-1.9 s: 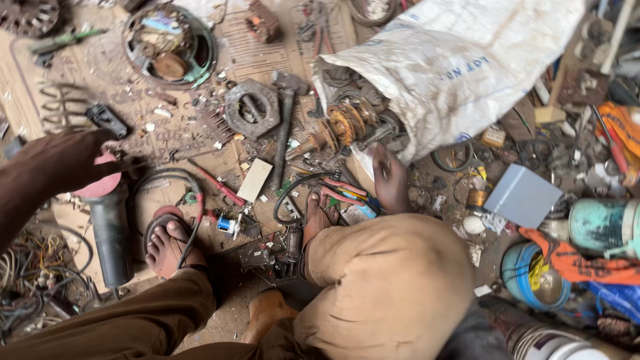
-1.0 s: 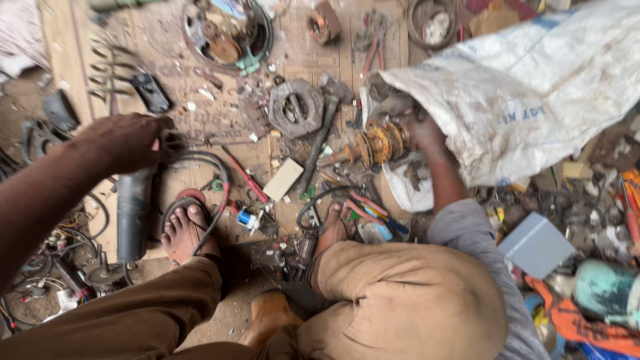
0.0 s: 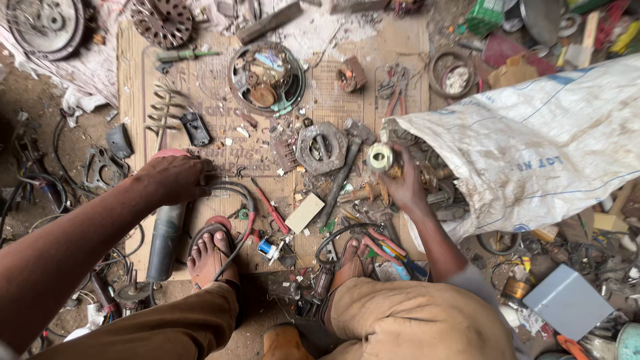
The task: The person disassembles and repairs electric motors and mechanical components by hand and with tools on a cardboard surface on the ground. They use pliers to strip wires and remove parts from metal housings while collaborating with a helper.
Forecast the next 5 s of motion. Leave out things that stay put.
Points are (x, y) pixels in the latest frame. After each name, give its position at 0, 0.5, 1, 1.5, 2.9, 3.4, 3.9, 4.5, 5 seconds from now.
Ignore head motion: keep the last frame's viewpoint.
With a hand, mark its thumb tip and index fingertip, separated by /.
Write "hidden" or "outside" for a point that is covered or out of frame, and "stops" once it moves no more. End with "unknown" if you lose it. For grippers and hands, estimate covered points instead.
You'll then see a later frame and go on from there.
grey metal cylindrical solenoid: (381, 158) (401, 282) (366, 321) (357, 315) (324, 284) (326, 273) (317, 302) (292, 296) (310, 289)
pliers with worn pink-red handles: (378, 244) (378, 244) (378, 244) hidden (371, 243) (390, 252) (406, 246) (377, 280) (374, 275)
left hand: (205, 194)/(203, 180) (339, 321)/(355, 214) outside/(381, 289) outside/(357, 292) (322, 328)/(329, 265) (319, 307)/(331, 242) (307, 333)/(319, 263) (264, 302)/(286, 251) (276, 285)/(302, 253)
right hand: (373, 173)/(387, 144) (406, 312)/(399, 259) (397, 345)/(395, 313) (393, 325)/(391, 311) (382, 253)/(385, 235) (411, 273)/(403, 266) (444, 284)/(427, 245) (411, 308)/(371, 291) (409, 316)/(379, 291)

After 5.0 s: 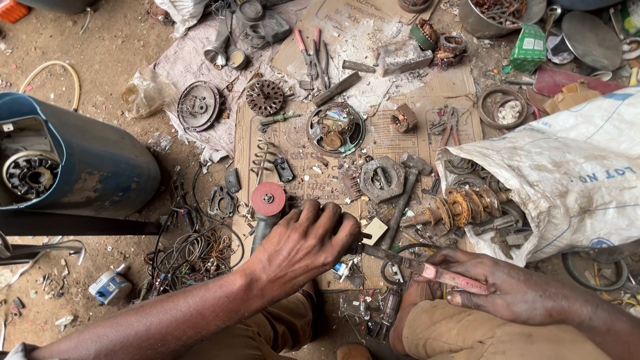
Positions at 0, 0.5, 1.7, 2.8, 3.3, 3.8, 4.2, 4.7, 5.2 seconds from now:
grey metal cylindrical solenoid: (348, 245) (348, 238) (346, 241) (334, 249) (341, 247) (342, 229) (331, 230) (337, 229) (340, 230)
pliers with worn pink-red handles: (422, 269) (418, 276) (412, 264) (417, 249) (434, 244) (432, 244) (433, 241) (435, 255) (426, 255)
left hand: (323, 241)/(341, 214) (325, 240)/(340, 204) (307, 246)/(321, 221) (330, 277)/(331, 239) (340, 228)/(340, 220) (344, 224)/(335, 209) (325, 199)/(327, 222) (328, 200)/(325, 204) (333, 206)/(328, 210)
right hand: (453, 301)/(423, 278) (452, 309)/(420, 301) (450, 300)/(436, 263) (449, 263)/(456, 241) (455, 258)/(479, 239) (458, 257)/(480, 242) (466, 257)/(474, 239) (446, 281)/(431, 253) (440, 283)/(420, 257)

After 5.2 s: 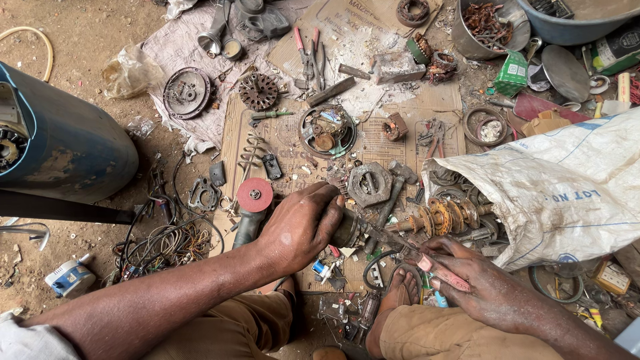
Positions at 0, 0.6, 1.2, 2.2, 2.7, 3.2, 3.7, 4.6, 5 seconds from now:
grey metal cylindrical solenoid: (344, 227) (342, 227) (338, 222) (339, 239) (342, 239) (334, 231) (351, 220) (347, 219) (345, 219)
pliers with worn pink-red handles: (419, 258) (412, 251) (424, 243) (431, 250) (433, 252) (449, 263) (416, 275) stops
left hand: (340, 203)/(332, 207) (331, 195)/(325, 208) (333, 247)/(334, 200) (344, 228)/(334, 228) (345, 250)/(342, 230) (344, 206)/(336, 201) (364, 213)/(356, 208) (361, 211)/(352, 207) (356, 207)/(350, 205)
right hand: (432, 285)/(413, 260) (433, 279)/(414, 263) (443, 270)/(436, 243) (456, 274)/(451, 248) (458, 270)/(454, 243) (453, 274)/(446, 268) (441, 229)/(417, 206) (388, 232)/(380, 205) (388, 220)/(380, 214)

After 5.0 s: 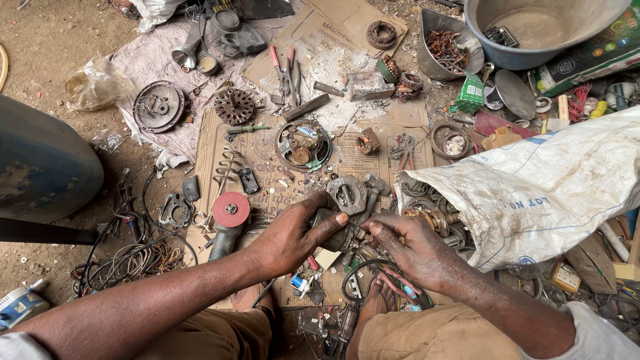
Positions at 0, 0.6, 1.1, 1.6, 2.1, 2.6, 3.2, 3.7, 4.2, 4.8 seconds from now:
grey metal cylindrical solenoid: (332, 231) (329, 228) (332, 231) (332, 231) (332, 231) (333, 232) (335, 239) (331, 242) (326, 247) (325, 248)
left hand: (344, 219)/(335, 217) (340, 217)/(330, 209) (343, 220)/(334, 214) (343, 222)/(333, 215) (342, 221)/(333, 214) (342, 223)/(333, 213) (346, 229)/(335, 220) (329, 200)/(329, 242) (332, 208)/(324, 237) (333, 209)/(334, 242)
right hand: (372, 231)/(363, 225) (378, 231)/(361, 224) (358, 242)/(361, 224) (364, 236)/(365, 246) (358, 243)/(361, 234) (367, 233)/(363, 230) (365, 250)/(361, 240) (381, 248)/(369, 227) (376, 258)/(368, 239) (372, 263)/(368, 246)

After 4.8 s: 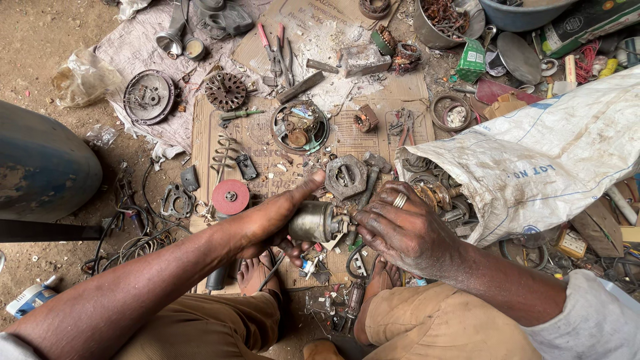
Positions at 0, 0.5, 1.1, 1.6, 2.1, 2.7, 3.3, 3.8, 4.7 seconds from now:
grey metal cylindrical solenoid: (316, 222) (304, 235) (321, 223) (314, 224) (304, 214) (301, 219) (299, 227) (306, 213) (305, 218)
pliers with worn pink-red handles: (393, 253) (393, 253) (393, 253) (389, 250) (457, 217) (384, 248) (377, 232) (389, 225) (385, 224)
left hand: (322, 181)/(326, 215) (313, 187)/(318, 204) (330, 245)/(326, 212) (321, 249)/(322, 209) (305, 247)/(314, 202) (301, 250)/(313, 204) (311, 211)/(310, 226) (314, 225)/(302, 218) (306, 187)/(302, 235)
right hand: (364, 233)/(358, 217) (368, 266)/(367, 259) (395, 217)/(392, 196) (390, 264)/(393, 260) (469, 250)/(462, 242) (407, 263)/(389, 250) (416, 247)/(393, 223) (424, 250)/(402, 220) (407, 238)/(416, 216)

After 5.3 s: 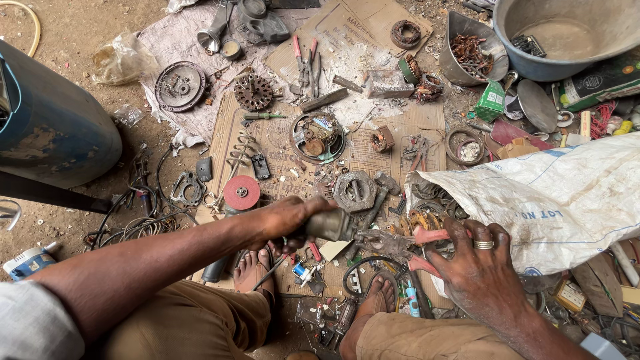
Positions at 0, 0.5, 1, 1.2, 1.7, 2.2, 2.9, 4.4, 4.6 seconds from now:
grey metal cylindrical solenoid: (329, 225) (332, 223) (328, 234) (334, 224) (326, 222) (326, 235) (323, 254) (348, 206) (339, 212)
left hand: (326, 209)/(316, 230) (333, 231)/(335, 212) (329, 208)/(329, 226) (333, 231)/(333, 215) (333, 241)/(342, 206) (331, 229)/(327, 214) (314, 277)/(327, 256) (345, 200)/(349, 199) (340, 191)/(346, 208)
right hand: (439, 269)/(428, 247) (434, 274)/(422, 245) (434, 267)/(431, 247) (440, 270)/(427, 244) (436, 283)/(422, 254) (430, 279)/(416, 252) (412, 275)/(429, 253) (331, 213)/(351, 210) (318, 203)/(338, 200)

